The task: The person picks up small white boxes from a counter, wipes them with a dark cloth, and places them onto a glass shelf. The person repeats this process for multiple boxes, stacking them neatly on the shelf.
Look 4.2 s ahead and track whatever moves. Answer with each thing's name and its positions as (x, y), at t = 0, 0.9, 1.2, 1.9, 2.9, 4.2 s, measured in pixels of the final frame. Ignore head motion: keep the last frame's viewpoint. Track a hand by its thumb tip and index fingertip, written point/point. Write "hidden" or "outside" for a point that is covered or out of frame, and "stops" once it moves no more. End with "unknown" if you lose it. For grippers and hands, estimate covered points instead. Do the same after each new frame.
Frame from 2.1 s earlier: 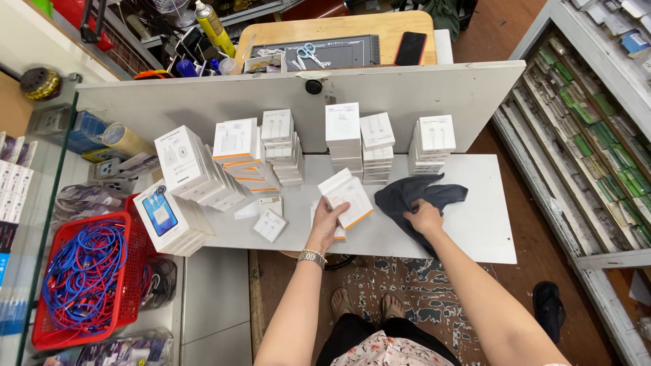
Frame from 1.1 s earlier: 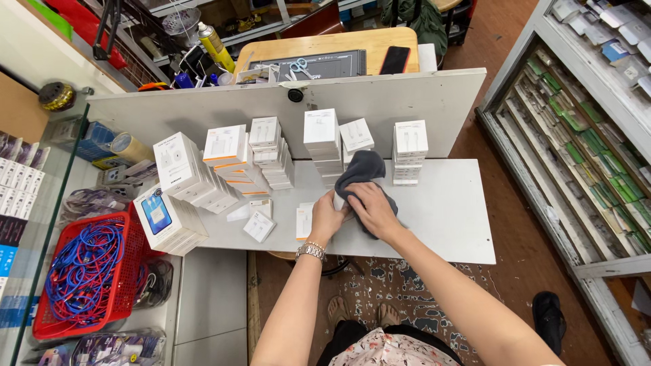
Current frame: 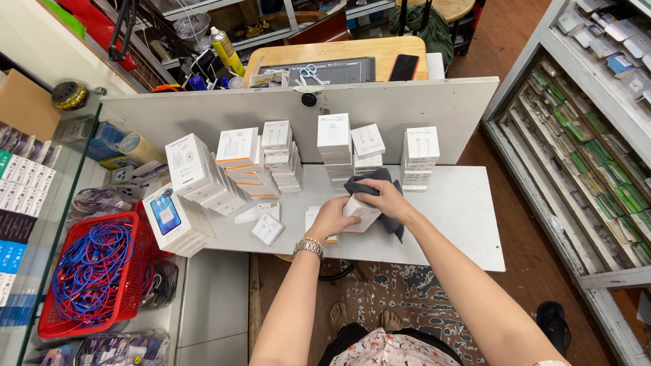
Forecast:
dark grey cloth: (378, 191) (387, 208) (377, 211) (387, 207) stops
white boxes with orange stripe: (361, 212) (353, 207) (350, 204) (332, 212) (337, 217) (277, 215)
small stack of white orange-striped boxes: (317, 224) (317, 224) (317, 224) (317, 224) (325, 230) (273, 254)
left hand: (359, 221)/(356, 207) (353, 213)/(350, 201) (352, 213)/(347, 204) (325, 210)/(319, 204) (323, 216)/(326, 219) (268, 227)/(280, 229)
right hand: (358, 197)/(355, 190) (386, 181)/(383, 177) (367, 195)/(365, 187) (339, 215)/(346, 209) (345, 225)/(348, 229) (292, 212)/(296, 215)

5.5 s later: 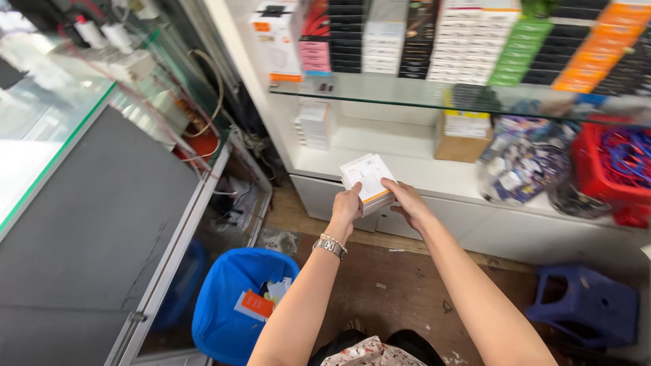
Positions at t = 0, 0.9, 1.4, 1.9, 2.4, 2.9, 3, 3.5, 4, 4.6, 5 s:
white boxes with orange stripe: (367, 178) (301, 125) (301, 107) (306, 99) (308, 93) (306, 87) (306, 87) (306, 87) (306, 87) hidden hidden
small stack of white orange-striped boxes: (373, 204) (316, 145) (314, 122) (310, 117) (312, 113) (307, 105) (307, 105) (307, 105) (307, 105) hidden hidden
left hand: (358, 182)/(365, 200) (302, 136)/(310, 144) (302, 110)/(306, 116) (305, 116)/(312, 113) (305, 116)/(313, 112) (319, 131)/(322, 130) (322, 130)/(327, 127) (366, 119)/(372, 117) (485, 150)/(492, 150) outside outside
right hand: (386, 180)/(383, 185) (318, 122)/(322, 130) (315, 96)/(319, 102) (317, 112)/(326, 103) (322, 113)/(329, 105) (331, 126)/(332, 123) (332, 125)/(333, 122) (375, 118)/(374, 114) (495, 157)/(496, 150) outside outside

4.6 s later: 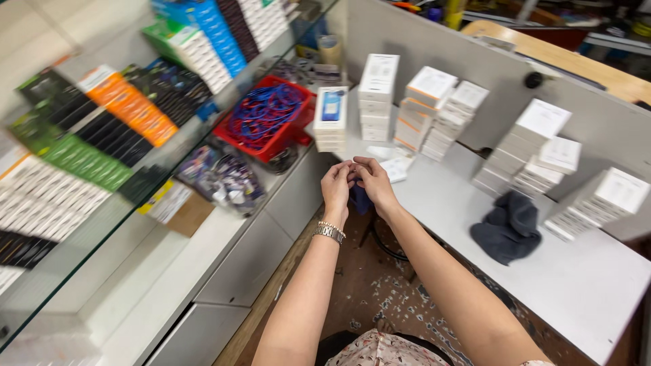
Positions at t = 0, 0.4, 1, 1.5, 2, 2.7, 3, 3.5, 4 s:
dark grey cloth: (507, 228) (507, 228) (507, 228) (507, 228) (496, 238) (474, 200) (473, 197) (465, 207) (449, 186)
white boxes with orange stripe: (430, 85) (430, 85) (430, 85) (424, 109) (469, 156) (459, 174) (450, 179) (449, 183) (434, 158)
left hand: (345, 167)/(351, 163) (401, 154)/(408, 152) (401, 101)/(392, 98) (409, 115)/(405, 112) (465, 161)/(459, 153) (464, 175)/(460, 162) (452, 177)/(452, 166) (448, 180)/(449, 168) (438, 165)/(435, 151)
right hand: (359, 166)/(355, 161) (418, 158)/(415, 151) (437, 121)/(438, 114) (441, 116)/(447, 115) (507, 189)/(523, 190) (487, 170)/(494, 163) (484, 161)/(485, 158) (472, 168)/(475, 165) (459, 163)/(463, 152)

